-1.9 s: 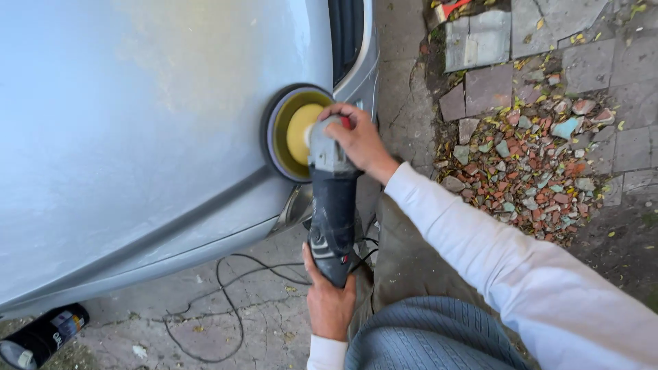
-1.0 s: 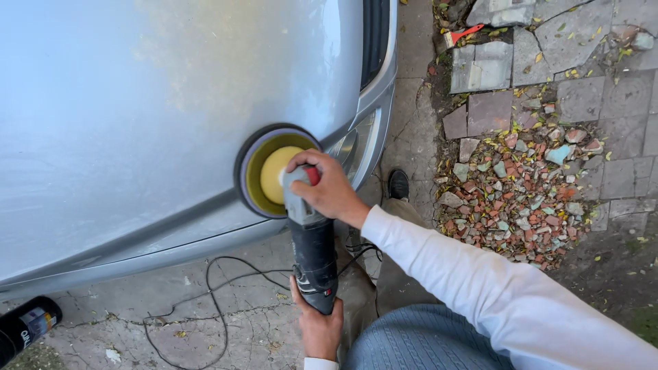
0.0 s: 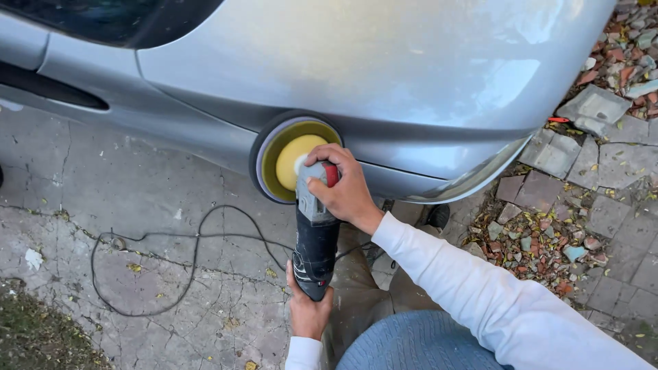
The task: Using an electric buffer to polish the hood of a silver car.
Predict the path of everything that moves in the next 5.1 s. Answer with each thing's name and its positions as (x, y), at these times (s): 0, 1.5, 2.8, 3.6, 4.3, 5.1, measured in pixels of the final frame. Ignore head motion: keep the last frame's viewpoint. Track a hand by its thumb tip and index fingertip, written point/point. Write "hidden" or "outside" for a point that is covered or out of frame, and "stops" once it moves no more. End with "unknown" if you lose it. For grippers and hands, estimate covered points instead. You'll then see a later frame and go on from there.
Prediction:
electric buffer with yellow pad: (314, 214) (415, 203) (138, 159) (258, 1) outside (200, 65)
left hand: (326, 291)/(285, 264) (395, 290)/(367, 246) (210, 244)/(170, 222) (320, 153)/(262, 108) (358, 70)/(292, 38) (319, 156)/(259, 143)
right hand: (313, 183)/(310, 168) (425, 169)/(423, 157) (66, 125)/(78, 107) outside outside (103, 12)/(115, 14)

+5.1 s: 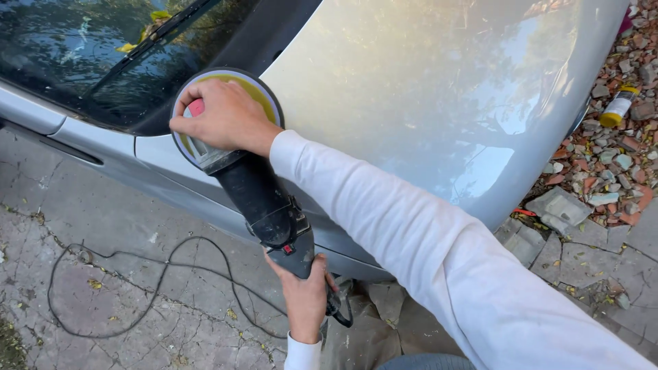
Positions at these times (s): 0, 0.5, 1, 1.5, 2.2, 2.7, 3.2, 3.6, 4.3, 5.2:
electric buffer with yellow pad: (243, 173) (332, 85) (399, 14) (264, 151) (285, 160) (427, 63) (492, 26) (381, 150) (365, 166) (521, 30)
left hand: (320, 261)/(269, 236) (397, 193)/(335, 162) (447, 132)/(381, 105) (351, 231)/(291, 213) (381, 225)/(323, 221) (506, 162)/(433, 146) (546, 146)/(466, 125) (468, 222)/(403, 211) (455, 225)/(395, 224) (561, 146)/(482, 123)
right hand: (181, 126)/(187, 124) (278, 16)/(277, 14) (294, 12)/(292, 6) (199, 113)/(205, 107) (220, 135)/(221, 132) (384, 13)/(378, 11) outside (331, 119)/(331, 116) (317, 150)/(318, 146) outside

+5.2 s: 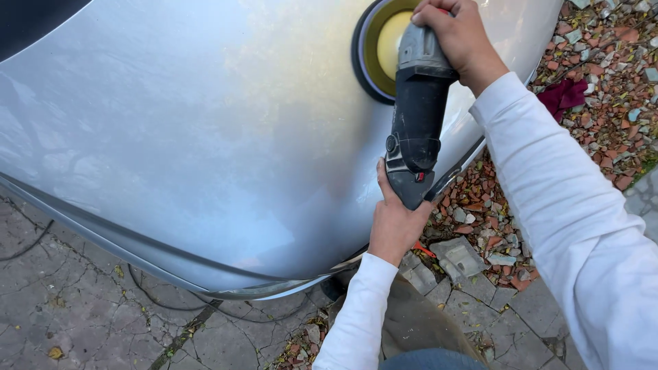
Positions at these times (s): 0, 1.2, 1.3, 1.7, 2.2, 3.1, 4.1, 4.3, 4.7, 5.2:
electric buffer with yellow pad: (419, 88) (264, 197) (285, 183) (343, 141) (425, 95) (314, 200) (441, 155) (468, 135) (491, 102) (455, 138)
left hand: (424, 204)/(372, 161) (333, 260)/(289, 246) (346, 255)/(300, 239) (390, 229)/(340, 202) (434, 207)/(385, 165) (362, 267)/(317, 247) (450, 224)/(412, 199) (462, 207)/(429, 179) (474, 185)/(444, 151) (439, 218)/(409, 184)
right hand: (415, 20)/(411, 18) (213, 171)/(217, 165) (236, 153)/(242, 147) (305, 95)/(306, 94) (425, 36)/(419, 34) (282, 169)/(283, 164) (447, 124)/(445, 120) (482, 101)/(479, 98) (508, 69)/(506, 66) (478, 105)/(475, 103)

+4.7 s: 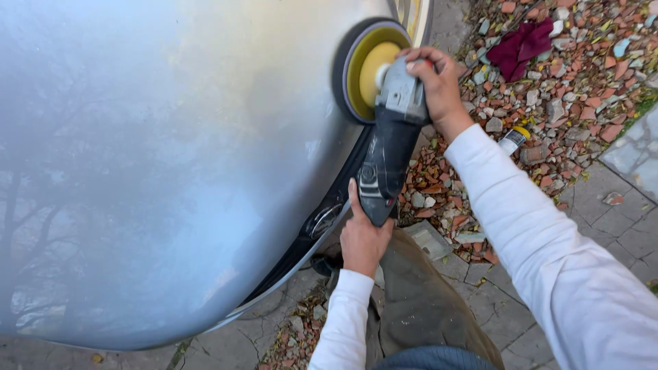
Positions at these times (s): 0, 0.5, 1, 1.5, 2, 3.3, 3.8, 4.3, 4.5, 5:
electric buffer with yellow pad: (395, 118) (351, 173) (338, 220) (370, 213) (405, 154) (354, 217) (366, 214) (399, 179) (409, 168) (388, 189)
left hand: (386, 224)/(345, 185) (347, 266)/(308, 230) (326, 299)/(293, 261) (354, 292)/(319, 256) (393, 244)/(357, 208) (354, 294)/(315, 264) (363, 292)/(325, 261) (386, 265)/(350, 231) (399, 256)/(362, 222) (381, 271)/(362, 257)
right hand: (411, 70)/(408, 66) (367, 133)/(365, 130) (351, 189)/(350, 184) (393, 179)/(387, 172) (424, 117)/(415, 112) (368, 187)/(362, 180) (383, 184)/(377, 177) (418, 145)/(410, 140) (429, 130)/(421, 124) (411, 155)/(403, 148)

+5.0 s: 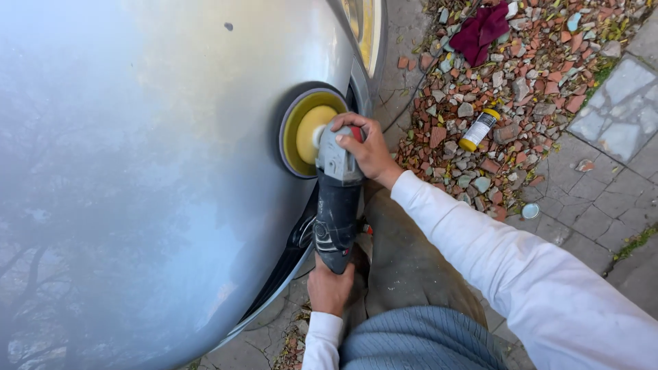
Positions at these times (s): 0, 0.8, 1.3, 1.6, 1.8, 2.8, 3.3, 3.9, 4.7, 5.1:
electric buffer with yellow pad: (335, 179) (305, 253) (300, 248) (300, 254) (297, 257) (306, 255) (314, 264) (343, 206) (284, 292) (262, 330)
left hand: (348, 265)/(328, 253) (314, 326)/(276, 304) (302, 326)/(262, 300) (304, 338)/(262, 312) (304, 341)/(260, 315) (312, 340)/(270, 315) (317, 349)/(279, 325) (344, 301)/(309, 272) outside/(252, 357) outside
right hand: (342, 139)/(335, 133) (306, 227)/(302, 219) (303, 218)/(302, 209) (305, 222)/(303, 215) (303, 223)/(300, 216) (312, 219)/(307, 212) (323, 235)/(317, 228) (362, 168)/(353, 161) (294, 271)/(283, 254) (269, 315)/(257, 298)

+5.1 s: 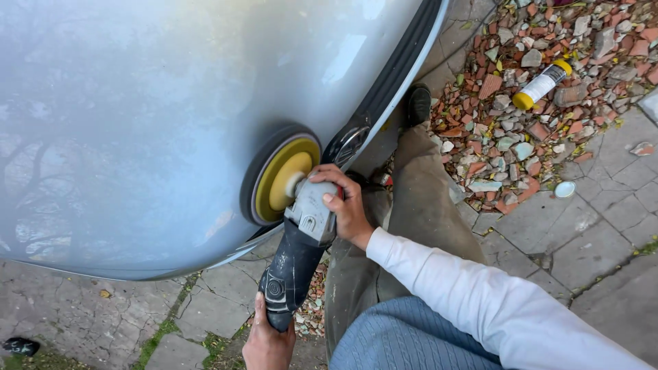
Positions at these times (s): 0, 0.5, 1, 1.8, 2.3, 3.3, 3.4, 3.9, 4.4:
electric buffer with yellow pad: (301, 229) (324, 207) (393, 91) outside (392, 52) outside outside outside (426, 39)
left hand: (288, 321)/(255, 299) (309, 297)/(275, 271) (368, 206)/(332, 169) (480, 123)/(429, 89) (460, 139)/(395, 138) outside outside (556, 13)/(483, 18) (502, 100)/(437, 116)
right hand: (328, 202)/(312, 185) (352, 175)/(338, 159) (434, 31)/(417, 17) outside outside outside outside outside outside

